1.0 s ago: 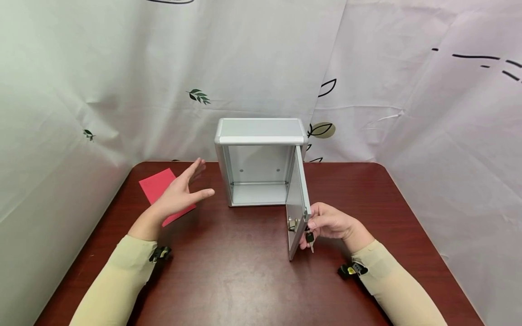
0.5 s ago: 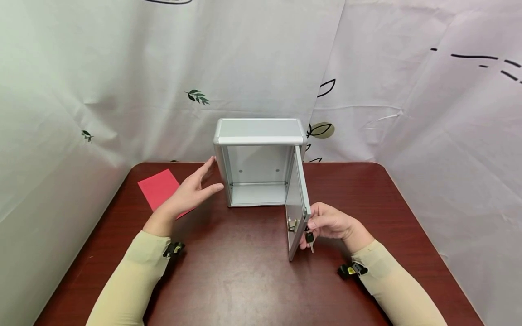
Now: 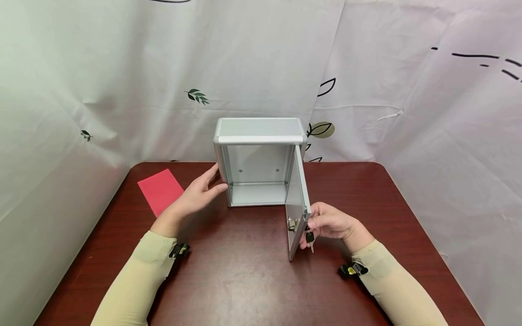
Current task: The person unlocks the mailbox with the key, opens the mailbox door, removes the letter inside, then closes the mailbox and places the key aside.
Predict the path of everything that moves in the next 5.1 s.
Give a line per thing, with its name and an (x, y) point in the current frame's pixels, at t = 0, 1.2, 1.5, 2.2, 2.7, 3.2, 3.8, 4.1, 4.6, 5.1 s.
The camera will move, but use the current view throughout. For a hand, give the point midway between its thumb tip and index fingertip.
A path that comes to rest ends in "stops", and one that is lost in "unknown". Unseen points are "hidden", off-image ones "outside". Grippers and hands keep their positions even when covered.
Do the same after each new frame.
gray mailbox door with red characters: (298, 201) (280, 199) (274, 195) (265, 187) (261, 183) (260, 179) stops
bunch of black-headed keys: (309, 235) (284, 235) (272, 231) (254, 219) (247, 211) (243, 203) (240, 198) stops
right hand: (303, 232) (276, 233) (263, 228) (246, 214) (238, 205) (234, 198) (233, 190) stops

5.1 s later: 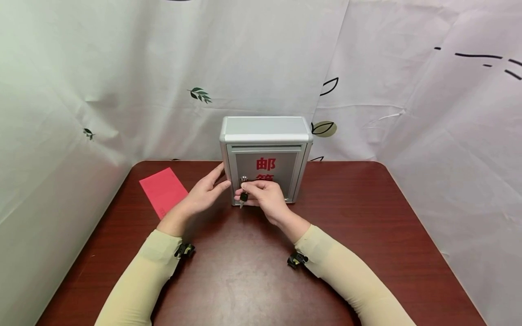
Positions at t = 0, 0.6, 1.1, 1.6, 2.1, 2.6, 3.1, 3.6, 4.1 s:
bunch of black-headed keys: (244, 194) (245, 194) (243, 191) (244, 185) (244, 186) (244, 188) (244, 199) (250, 224) (255, 231)
right hand: (235, 187) (234, 187) (236, 187) (237, 188) (237, 188) (237, 191) (237, 203) (238, 222) (245, 229)

